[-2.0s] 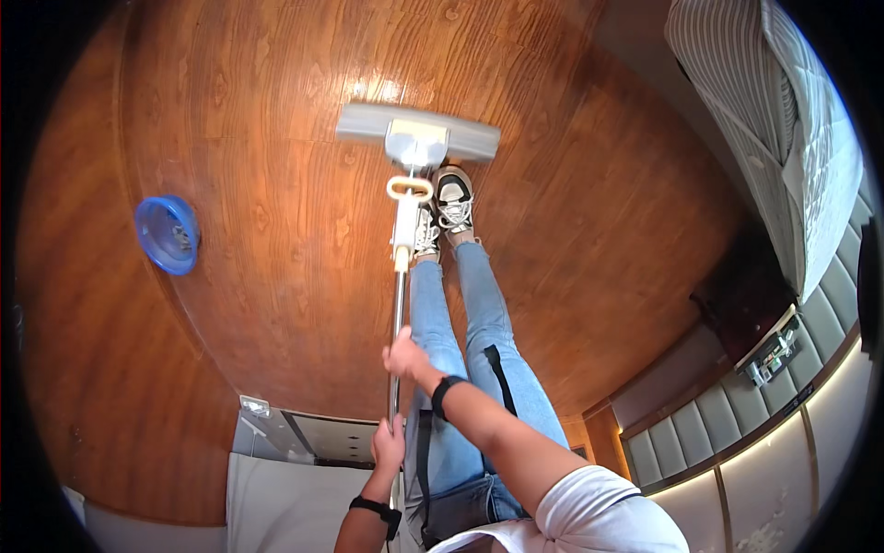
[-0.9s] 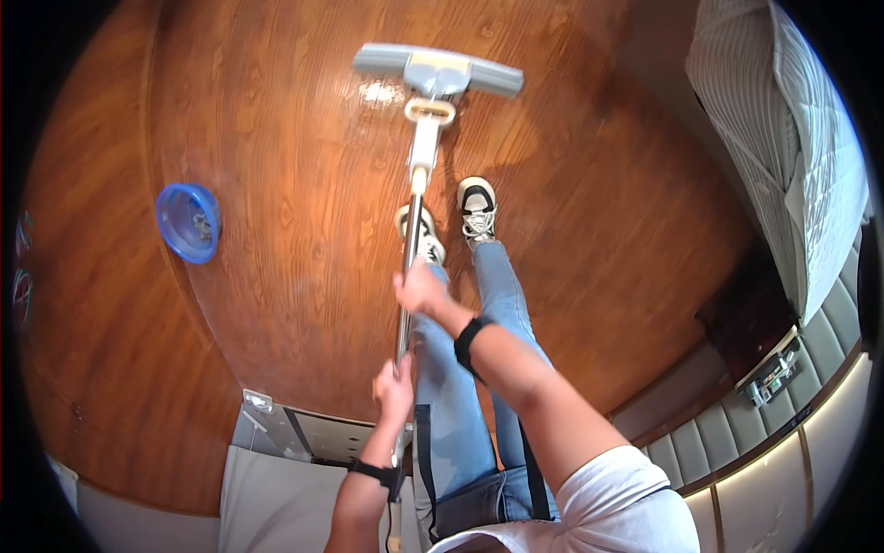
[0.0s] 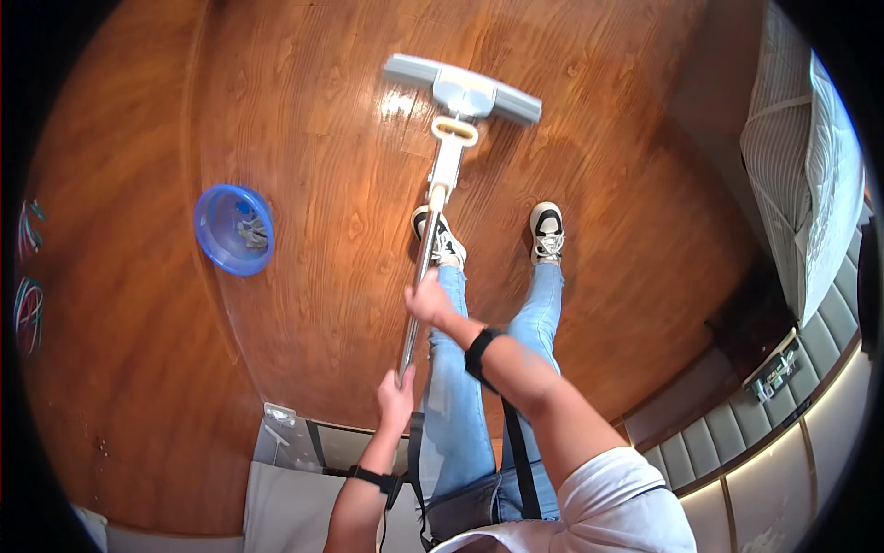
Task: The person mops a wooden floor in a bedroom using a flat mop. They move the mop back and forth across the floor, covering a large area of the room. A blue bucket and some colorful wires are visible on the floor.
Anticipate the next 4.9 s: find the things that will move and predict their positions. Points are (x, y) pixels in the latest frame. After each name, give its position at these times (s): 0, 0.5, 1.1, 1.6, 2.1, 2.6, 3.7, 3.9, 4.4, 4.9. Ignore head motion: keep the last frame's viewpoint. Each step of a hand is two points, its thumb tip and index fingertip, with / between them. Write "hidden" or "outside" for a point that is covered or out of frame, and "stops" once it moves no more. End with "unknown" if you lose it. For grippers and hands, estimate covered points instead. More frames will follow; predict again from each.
flat sponge mop with metal handle: (437, 198) (409, 192) (400, 83) (355, 220) (321, 67) (284, 147) (226, 65) (232, 142) (228, 233) (230, 211)
left hand: (412, 368)/(401, 387) (387, 367)/(385, 387) (397, 274)/(399, 302) (374, 397)/(375, 418) (277, 252)/(281, 278) (241, 318)/(233, 342) (205, 225)/(211, 251) (216, 312)/(221, 333) (241, 395)/(240, 404) (250, 374)/(255, 391)
right hand: (408, 287)/(431, 280) (384, 289)/(404, 271) (385, 178)/(409, 169) (348, 313)/(372, 302) (290, 166)/(317, 153) (252, 237)/(277, 230) (216, 147)/(237, 134) (211, 221)/(229, 226) (213, 317)/(230, 306) (226, 298)/(242, 286)

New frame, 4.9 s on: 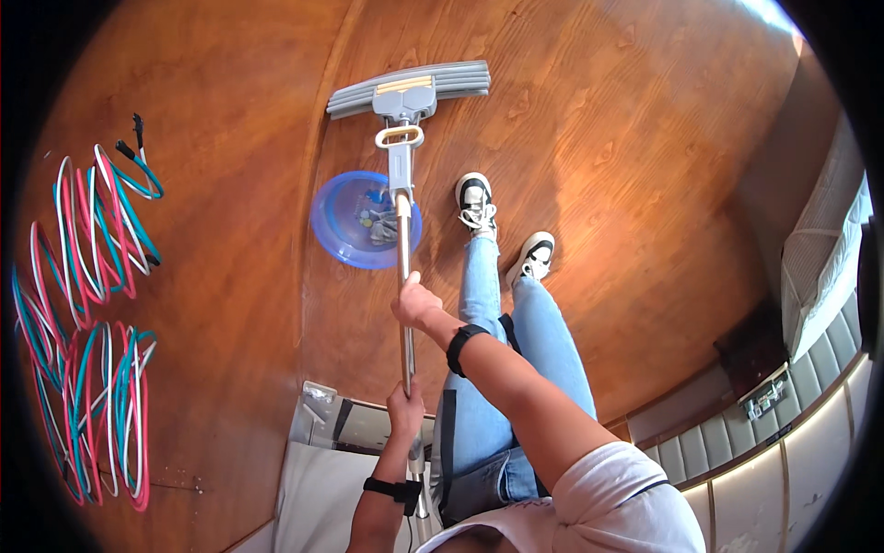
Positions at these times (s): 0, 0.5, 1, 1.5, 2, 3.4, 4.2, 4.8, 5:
flat sponge mop with metal handle: (403, 205) (434, 228) (499, 285) (527, 266) (508, 274) (504, 290) (455, 331) (462, 324) (463, 326)
left hand: (421, 379)/(419, 394) (467, 388)/(462, 399) (507, 421)/(498, 424) (510, 400)/(499, 405) (480, 388)/(470, 391) (451, 405)/(438, 408) (403, 418)/(388, 408) (409, 414)/(400, 395) (413, 419)/(404, 400)
right hand: (399, 301)/(414, 289) (438, 315)/(448, 302) (489, 358)/(504, 346) (502, 333)/(517, 321) (482, 331)/(496, 319) (459, 340)/(464, 335) (419, 350)/(420, 354) (425, 343)/(421, 350) (429, 353)/(425, 360)

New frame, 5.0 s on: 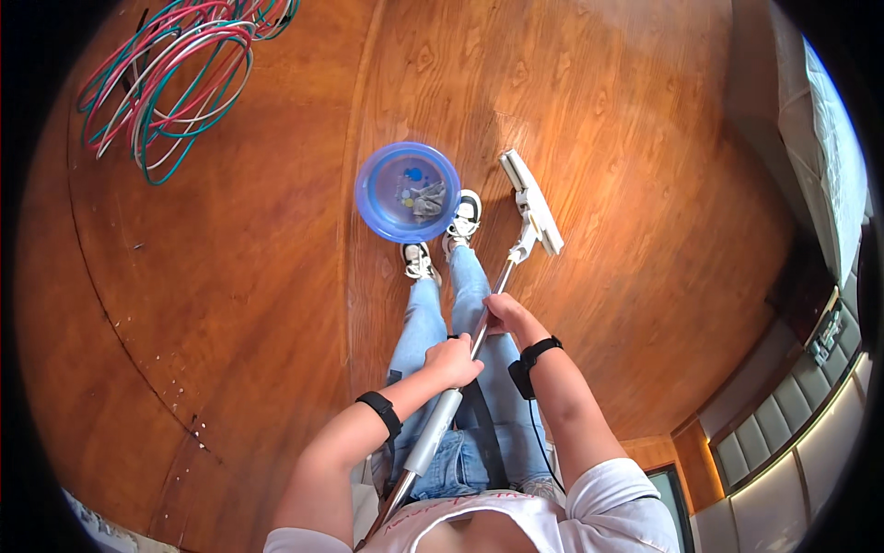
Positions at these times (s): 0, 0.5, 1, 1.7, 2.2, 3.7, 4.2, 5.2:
flat sponge mop with metal handle: (515, 256) (522, 250) (526, 247) (535, 243) (543, 244) (440, 225) (442, 252) (443, 209)
left hand: (477, 365)/(464, 348) (482, 357)/(466, 342) (484, 352)/(466, 335) (485, 334)/(467, 319) (490, 321)/(470, 308) (410, 349)/(404, 354) (410, 376)/(401, 386) (419, 342)/(412, 353)
right hand: (486, 302)/(482, 312) (488, 298)/(481, 310) (486, 298)/(480, 306) (489, 278)/(483, 286) (496, 269)/(490, 275) (415, 272)/(428, 274) (415, 312)/(428, 315) (420, 270)/(436, 271)

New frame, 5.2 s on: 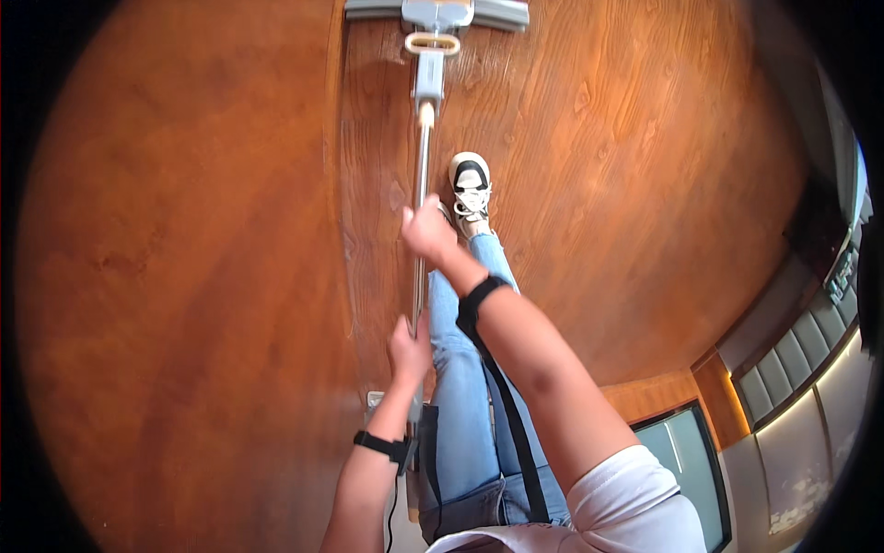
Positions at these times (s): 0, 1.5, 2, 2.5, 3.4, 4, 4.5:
flat sponge mop with metal handle: (427, 116) (401, 294) (490, 96) (478, 225) (481, 294) (557, 218) (520, 266)
left hand: (424, 315)/(416, 333) (404, 441)/(399, 451) (432, 286)/(417, 303) (444, 398)/(428, 409) (452, 428)/(437, 436) (508, 368)/(489, 372) (484, 412)/(472, 424)
right hand: (406, 210)/(428, 208) (385, 373)/(396, 368) (440, 180)/(456, 182) (444, 312)/(458, 310) (449, 357)/(464, 354) (504, 278)/(513, 273) (481, 342)/(491, 337)

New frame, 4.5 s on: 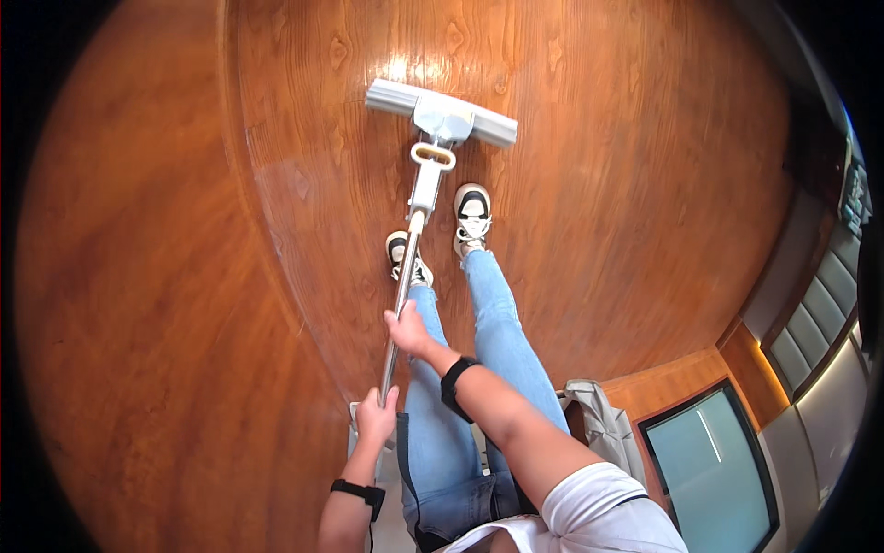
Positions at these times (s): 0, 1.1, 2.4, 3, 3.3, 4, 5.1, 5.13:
flat sponge mop with metal handle: (417, 223) (476, 264) (554, 106) (564, 81) (558, 93) (615, 121) (641, 191) (643, 188)
left hand: (395, 390)/(385, 405) (464, 408)/(452, 423) (551, 272)/(538, 293) (563, 264)/(542, 287) (565, 276)/(543, 298) (659, 285)/(641, 310) (649, 330)/(630, 347) (651, 326)/(633, 342)
right hand: (386, 312)/(404, 308) (454, 342)/(463, 345) (527, 204)/(524, 214) (531, 186)/(537, 196) (535, 196)/(535, 206) (617, 224)/(611, 230) (622, 280)/(622, 272) (624, 276)/(624, 268)

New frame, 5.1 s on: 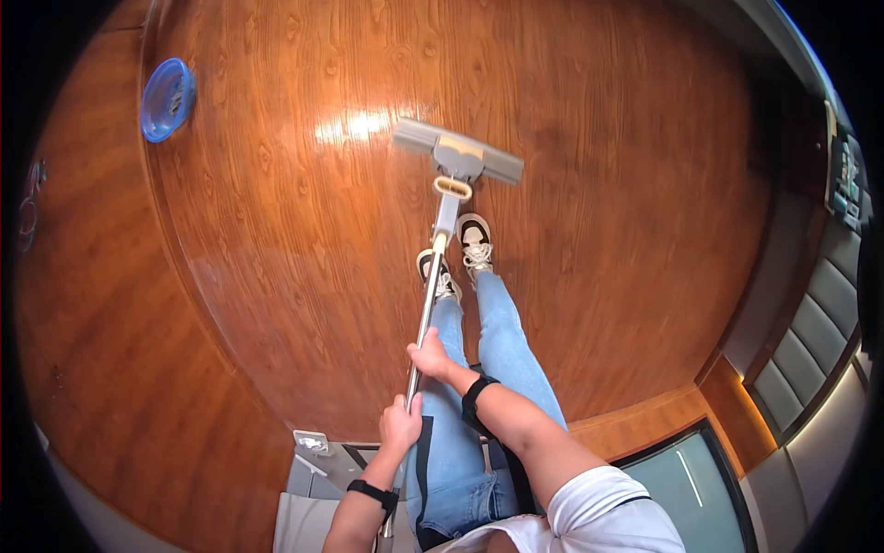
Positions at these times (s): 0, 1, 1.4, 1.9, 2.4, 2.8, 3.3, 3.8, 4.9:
flat sponge mop with metal handle: (441, 242) (466, 250) (492, 196) (463, 307) (490, 263) (459, 307) (445, 259) (427, 284) (359, 335)
left hand: (422, 391)/(408, 404) (449, 401)/(438, 414) (475, 343)/(462, 354) (439, 430)/(429, 437) (466, 393)/(452, 398) (438, 432)/(429, 440) (456, 393)/(450, 403) (438, 417)/(434, 427) (366, 440)/(365, 449)
right hand: (413, 337)/(430, 328) (439, 352)/(453, 342) (464, 282)/(480, 276) (433, 376)/(448, 368) (465, 333)/(477, 327) (431, 381)/(446, 371) (442, 342)/(456, 329) (425, 363)/(438, 352) (377, 390)/(383, 381)

